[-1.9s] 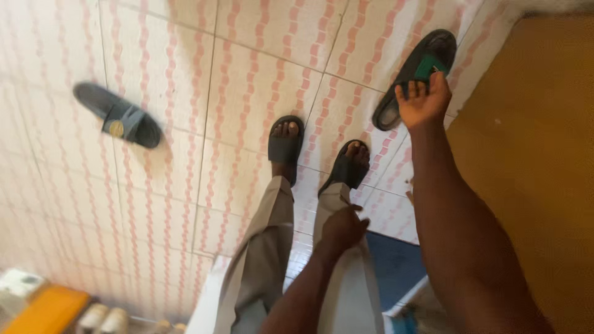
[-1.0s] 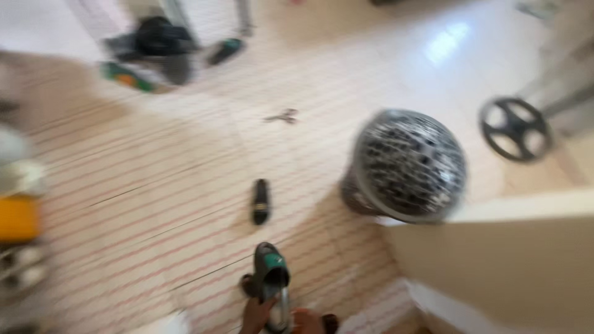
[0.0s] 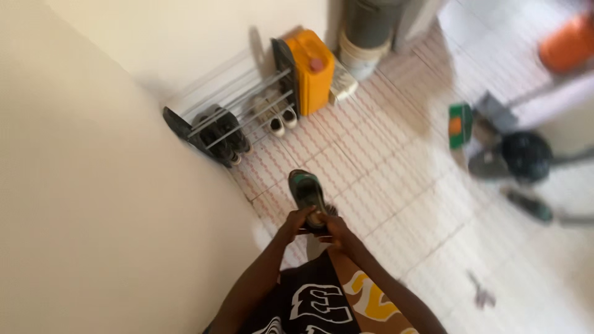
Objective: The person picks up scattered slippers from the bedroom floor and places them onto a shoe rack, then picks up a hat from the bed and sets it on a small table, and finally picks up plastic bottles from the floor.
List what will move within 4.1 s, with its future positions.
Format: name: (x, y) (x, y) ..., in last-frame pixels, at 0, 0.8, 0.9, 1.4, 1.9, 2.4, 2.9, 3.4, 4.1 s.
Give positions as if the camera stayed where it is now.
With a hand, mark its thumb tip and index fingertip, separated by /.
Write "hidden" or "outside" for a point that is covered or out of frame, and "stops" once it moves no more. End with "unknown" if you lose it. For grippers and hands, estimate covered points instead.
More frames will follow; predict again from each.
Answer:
black slipper with green strap: (308, 197) (277, 109) (275, 107) (275, 107) (280, 99) (285, 105) (278, 94) stops
left hand: (313, 206)/(315, 215) (288, 139)/(287, 127) (288, 128)/(284, 127) (289, 130)/(283, 126) (291, 118)/(280, 114) (294, 125)/(286, 123) (289, 117)/(282, 115) (291, 115)/(283, 110) (327, 129)/(327, 134)
right hand: (319, 212)/(315, 221) (292, 122)/(294, 130) (290, 120)/(292, 128) (293, 119)/(291, 122) (296, 115)/(295, 118) (299, 120)/(298, 122) (291, 109)/(290, 108) (296, 112)/(295, 112) (325, 123)/(320, 125)

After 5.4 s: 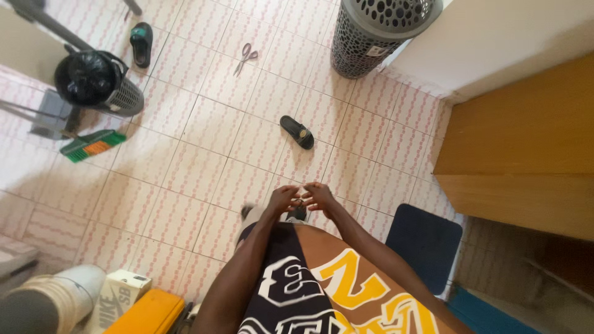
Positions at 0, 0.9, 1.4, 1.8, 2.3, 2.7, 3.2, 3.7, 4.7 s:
black slipper with gold badge: (297, 132) (297, 132) (297, 127) (305, 136) (290, 163) (289, 248) (266, 325) outside outside
left hand: (297, 188)/(298, 189) (307, 122)/(302, 124) (313, 131)/(303, 123) (303, 133)/(301, 135) (293, 169)/(297, 168) (294, 255)/(295, 253) (281, 307)/(283, 300) (263, 321)/(265, 324) outside
right hand: (306, 186)/(304, 188) (315, 134)/(317, 136) (322, 147)/(322, 149) (339, 140)/(341, 142) (327, 176)/(318, 167) (313, 240)/(302, 230) (273, 299)/(273, 294) (258, 323)/(252, 325) outside

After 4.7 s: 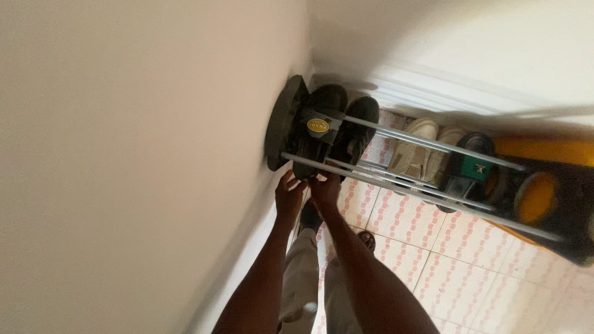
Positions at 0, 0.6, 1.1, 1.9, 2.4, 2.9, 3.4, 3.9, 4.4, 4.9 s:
left hand: (305, 182)/(290, 169) (314, 242)/(311, 235) (332, 328)/(331, 308) outside outside outside outside outside outside outside
right hand: (311, 177)/(323, 165) (336, 275)/(332, 274) outside outside outside outside outside outside outside outside

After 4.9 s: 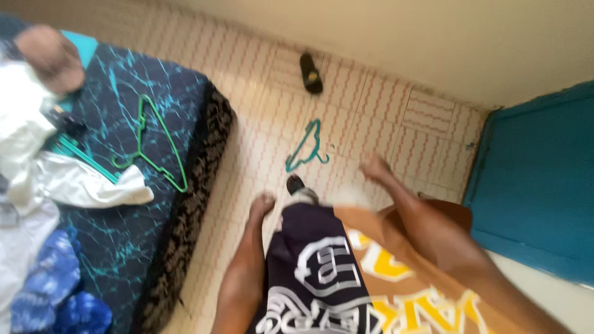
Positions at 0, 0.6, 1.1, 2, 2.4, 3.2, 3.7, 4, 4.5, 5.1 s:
black slipper with gold badge: (311, 73) (311, 73) (304, 75) (305, 154) (280, 251) outside outside outside outside outside
left hand: (277, 194)/(273, 191) (311, 120)/(308, 124) (354, 123)/(353, 127) (305, 165)/(310, 174) (285, 254)/(285, 261) outside outside outside outside outside
right hand: (360, 165)/(363, 154) (333, 69)/(333, 66) (303, 80)/(305, 78) (292, 147)/(295, 148) (264, 257)/(268, 258) outside outside outside outside outside

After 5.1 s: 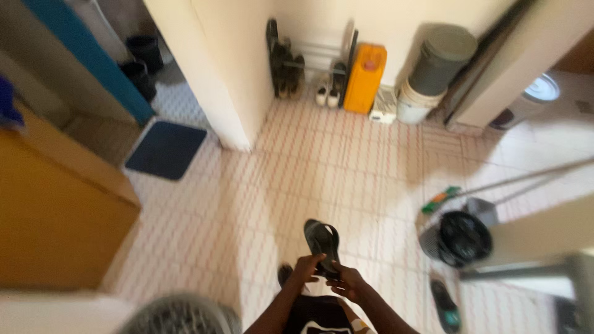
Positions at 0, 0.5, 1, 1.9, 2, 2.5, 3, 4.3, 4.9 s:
black slipper with gold badge: (323, 247) (315, 153) (314, 84) (298, 64) stops
left hand: (322, 253)/(323, 259) (312, 156)/(311, 162) (312, 89)/(310, 91) (286, 69)/(286, 72) (282, 72)/(282, 74) (277, 79)/(276, 83) (285, 65)/(284, 68) (330, 71)/(328, 70) (363, 136)/(366, 130)
right hand: (334, 260)/(328, 270) (319, 155)/(313, 163) (319, 87)/(317, 93) (298, 67)/(300, 70) (299, 68)/(302, 71) (293, 74)/(296, 75) (296, 69)/(299, 70) (290, 134)/(291, 140) (313, 184)/(307, 189)

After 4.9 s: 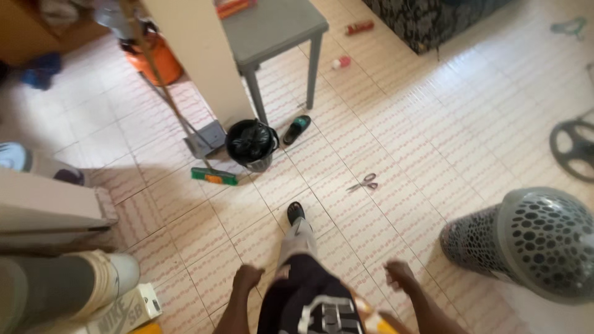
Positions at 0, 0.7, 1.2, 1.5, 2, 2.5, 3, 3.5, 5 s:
black slipper with green strap: (296, 130) (296, 130) (296, 130) (296, 130) (304, 122) (321, 66) (317, 97) (292, 176) outside
left hand: (269, 266)/(256, 271) (306, 124)/(303, 127) (331, 109)/(329, 112) (318, 114)/(311, 117) (298, 114)/(301, 119) (309, 69)/(316, 69) (317, 113)/(313, 123) (305, 185)/(306, 188) outside
right hand: (378, 260)/(380, 262) (345, 118)/(343, 121) (334, 74)/(330, 79) (329, 80)/(323, 84) (328, 94)/(325, 98) (325, 90)/(326, 80) (328, 103)/(325, 104) (294, 177)/(301, 179) outside

